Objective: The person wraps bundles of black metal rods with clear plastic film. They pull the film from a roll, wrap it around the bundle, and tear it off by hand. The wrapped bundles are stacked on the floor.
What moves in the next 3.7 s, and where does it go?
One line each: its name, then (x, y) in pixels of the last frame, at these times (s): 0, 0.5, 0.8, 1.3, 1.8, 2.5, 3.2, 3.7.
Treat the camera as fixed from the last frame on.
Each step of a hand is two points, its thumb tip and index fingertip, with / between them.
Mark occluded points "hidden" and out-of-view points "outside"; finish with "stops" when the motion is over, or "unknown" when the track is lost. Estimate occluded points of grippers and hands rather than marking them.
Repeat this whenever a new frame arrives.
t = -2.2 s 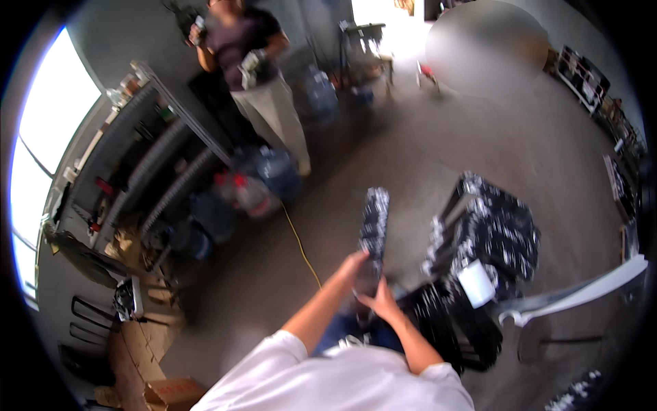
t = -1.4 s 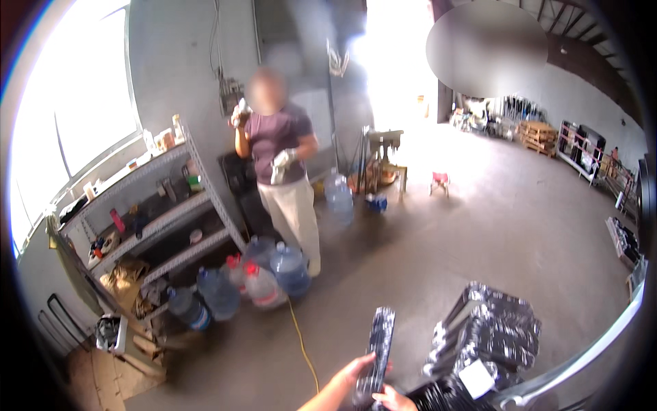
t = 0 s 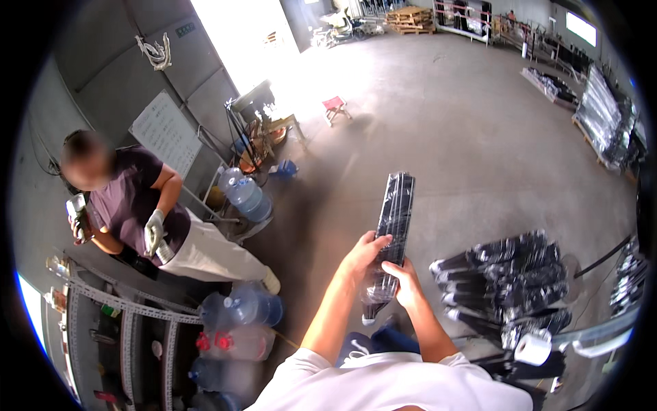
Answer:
film-wrapped bundle of black rods: (390, 238) (455, 184) (482, 211) (492, 236) (480, 230) stops
roll of clear plastic film: (533, 348) (533, 348) (533, 348) (536, 345) (528, 352) (404, 396) outside outside
left hand: (393, 235)/(384, 234) (451, 185)/(447, 193) (470, 215)/(469, 218) (477, 243)/(477, 243) (392, 291)/(398, 289) (377, 398)/(394, 384) outside outside
right hand: (386, 265)/(383, 252) (442, 198)/(442, 192) (458, 217)/(460, 218) (519, 353)/(519, 363) (540, 340)/(548, 357) (416, 387)/(421, 363) unknown

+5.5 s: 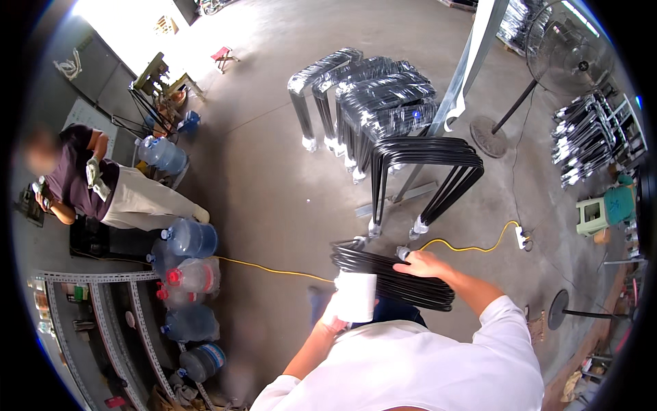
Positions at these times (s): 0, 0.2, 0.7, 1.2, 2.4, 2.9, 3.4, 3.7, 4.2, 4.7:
roll of clear plastic film: (355, 296) (344, 269) (288, 207) (276, 200) (300, 267) (301, 272) (293, 243) (296, 229) (285, 212) (274, 221)
bundle of bare black rods: (395, 277) (377, 255) (330, 217) (316, 206) (303, 207) (304, 207) (297, 201) (299, 198) (303, 211) (299, 219)
left hand: (350, 285)/(369, 281) (334, 268)/(349, 258) (272, 202)/(297, 191) (260, 198)/(285, 189) (288, 258)/(307, 256) (290, 266)/(309, 256) (284, 241)/(297, 229) (284, 228)/(293, 219) (269, 210)/(284, 205) (258, 218)/(273, 209)
right hand: (393, 265)/(408, 265) (371, 238)/(386, 244) (335, 201)/(342, 218) (318, 192)/(327, 209) (309, 259)/(330, 228) (309, 256)/(330, 223) (326, 221)/(327, 217) (318, 199)/(323, 186) (291, 181)/(284, 166) (280, 187)/(280, 169)

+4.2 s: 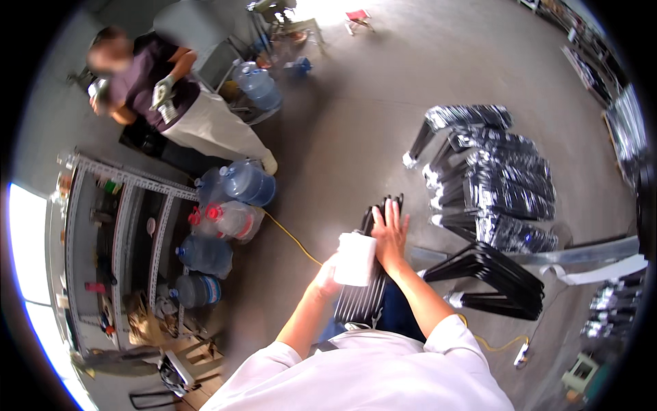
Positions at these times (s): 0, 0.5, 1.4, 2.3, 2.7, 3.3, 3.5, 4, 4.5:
roll of clear plastic film: (355, 259) (341, 265) (332, 271) (330, 265) (338, 247) (340, 258) (348, 250) (347, 230) (350, 222)
bundle of bare black rods: (372, 262) (366, 270) (375, 261) (382, 217) (386, 199) (394, 198) (393, 199) (388, 188) (388, 188)
left hand: (341, 252)/(358, 247) (327, 257)/(345, 249) (313, 261)/(343, 256) (308, 258)/(337, 253) (320, 239)/(345, 235) (321, 246)/(348, 244) (330, 239)/(351, 238) (334, 213)/(356, 219) (332, 202)/(358, 208)
right hand: (377, 227)/(379, 207) (365, 231)/(375, 211) (395, 244)/(365, 240) (400, 193)/(373, 187) (401, 202)/(372, 199) (408, 203)/(376, 201) (408, 202)/(378, 205) (402, 223)/(411, 209) (360, 243)/(357, 210)

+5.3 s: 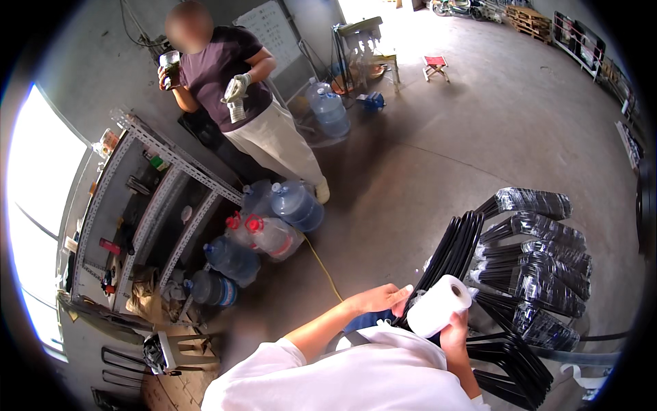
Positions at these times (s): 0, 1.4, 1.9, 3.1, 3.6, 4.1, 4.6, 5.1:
roll of clear plastic film: (438, 306) (428, 321) (420, 328) (435, 342) (451, 326) (449, 320) (449, 305) (408, 294)
bundle of bare black rods: (449, 262) (449, 262) (449, 262) (449, 262) (449, 262) (440, 265) (437, 266) (435, 271)
left hand: (411, 286)/(400, 315) (406, 326)/(414, 310) (392, 334)/(399, 323) (387, 328)/(385, 329) (370, 334)/(368, 335) (395, 314)/(394, 320) (393, 313)/(397, 314) (399, 310)/(399, 307)
right hand: (448, 316)/(450, 286) (443, 326)/(433, 304) (425, 336)/(422, 312) (444, 351)/(437, 324) (437, 340)/(458, 318) (441, 337)/(455, 309) (435, 316)/(449, 289) (419, 294)/(413, 285)

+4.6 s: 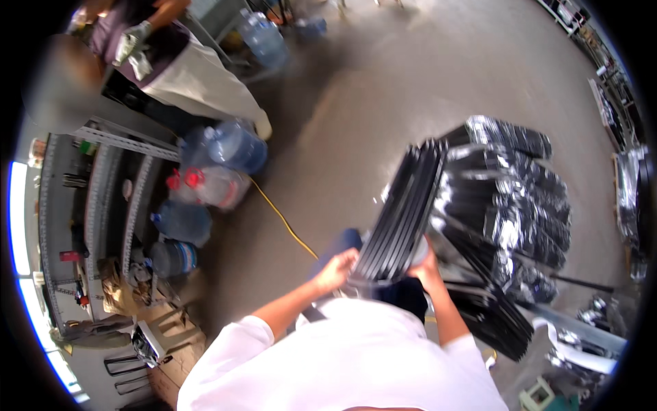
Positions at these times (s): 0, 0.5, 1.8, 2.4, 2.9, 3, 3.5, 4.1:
roll of clear plastic film: (419, 252) (369, 243) (368, 250) (365, 246) (367, 249) (367, 248) (363, 249) (357, 243)
left hand: (355, 264)/(359, 265) (361, 262)/(361, 259) (376, 267)/(377, 234) (372, 264)/(372, 234) (375, 276)/(376, 235) (375, 275)/(377, 233) (372, 266)/(374, 240) (364, 256)/(369, 234)
right hand: (404, 266)/(417, 232) (382, 242)/(374, 231) (351, 292)/(350, 286) (353, 283)/(346, 276) (351, 283)/(346, 276) (352, 281)/(347, 273) (350, 284)/(344, 276) (340, 269)/(339, 267)

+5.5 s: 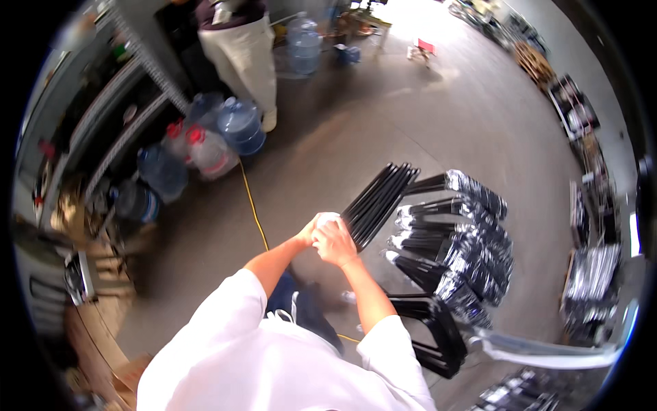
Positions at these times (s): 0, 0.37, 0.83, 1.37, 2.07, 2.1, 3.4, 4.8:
right hand: (316, 243)/(319, 238) (317, 245)/(321, 240) (314, 241)/(316, 236) (313, 243)/(316, 233) (314, 243)/(317, 233) (314, 242)/(317, 233) (332, 256)/(313, 240) (323, 256)/(320, 237)

